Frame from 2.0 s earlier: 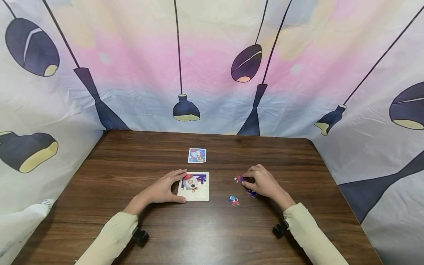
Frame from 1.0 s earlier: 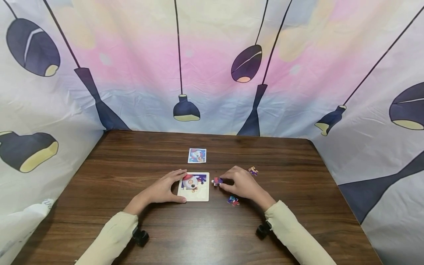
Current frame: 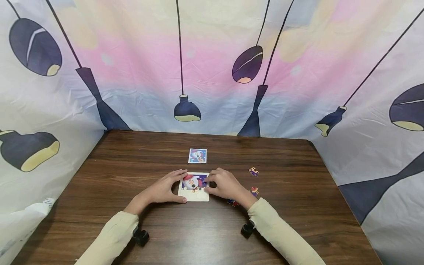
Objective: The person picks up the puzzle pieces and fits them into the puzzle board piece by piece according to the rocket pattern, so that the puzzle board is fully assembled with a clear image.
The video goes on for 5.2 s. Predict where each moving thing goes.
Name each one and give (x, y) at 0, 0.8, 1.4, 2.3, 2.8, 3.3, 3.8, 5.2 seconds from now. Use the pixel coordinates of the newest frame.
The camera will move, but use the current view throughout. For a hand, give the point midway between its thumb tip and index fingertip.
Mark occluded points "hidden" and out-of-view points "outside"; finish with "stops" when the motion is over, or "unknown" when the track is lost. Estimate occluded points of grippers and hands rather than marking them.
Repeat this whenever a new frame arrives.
blue and red puzzle piece: (233, 203) (233, 203) (234, 202) (234, 201) (233, 200) (234, 196) stops
right hand: (198, 187) (198, 187) (197, 187) (226, 194) (227, 202) (229, 193) (230, 201) (230, 197)

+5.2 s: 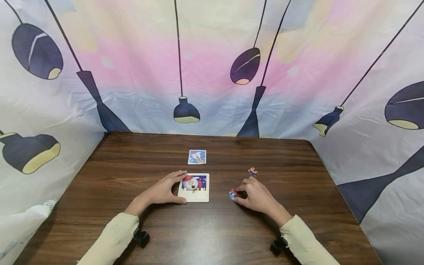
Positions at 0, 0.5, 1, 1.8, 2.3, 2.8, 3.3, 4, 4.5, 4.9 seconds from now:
blue and red puzzle piece: (233, 194) (227, 190) (209, 187) (190, 187) (186, 189) (185, 193) stops
right hand: (230, 198) (224, 194) (206, 189) (187, 190) (182, 191) (181, 192) (180, 193) (198, 186) (229, 183) (243, 187)

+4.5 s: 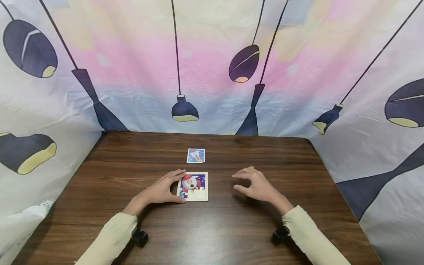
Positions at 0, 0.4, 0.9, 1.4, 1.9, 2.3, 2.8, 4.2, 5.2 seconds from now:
purple and red-orange puzzle piece: (252, 191) (252, 191) (251, 191) (250, 190) (245, 187) (236, 184) (217, 185) (191, 193) (190, 195)
right hand: (228, 182) (242, 186) (247, 189) (245, 190) (241, 189) (233, 185) (214, 186) (188, 195) (188, 194)

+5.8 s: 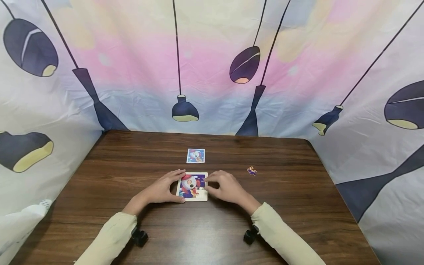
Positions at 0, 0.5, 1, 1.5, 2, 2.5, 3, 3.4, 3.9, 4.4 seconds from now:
yellow and purple puzzle piece: (252, 171) (251, 170) (251, 170) (251, 171) (252, 171) (252, 172) (248, 170) (235, 177) (218, 187) (202, 192)
right hand: (199, 186) (235, 174) (246, 171) (248, 172) (251, 173) (248, 173) (244, 173) (231, 179) (213, 188) (199, 193)

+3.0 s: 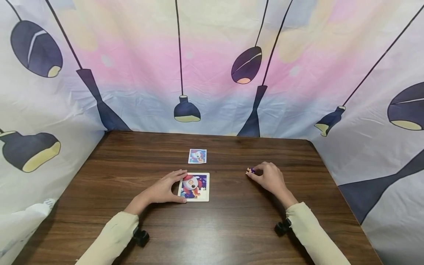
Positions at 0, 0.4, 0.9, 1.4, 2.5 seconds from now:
yellow and purple puzzle piece: (250, 171) (236, 177) (219, 187) (204, 192) (201, 193)
right hand: (246, 173) (232, 179) (214, 188) (200, 193) (195, 194)

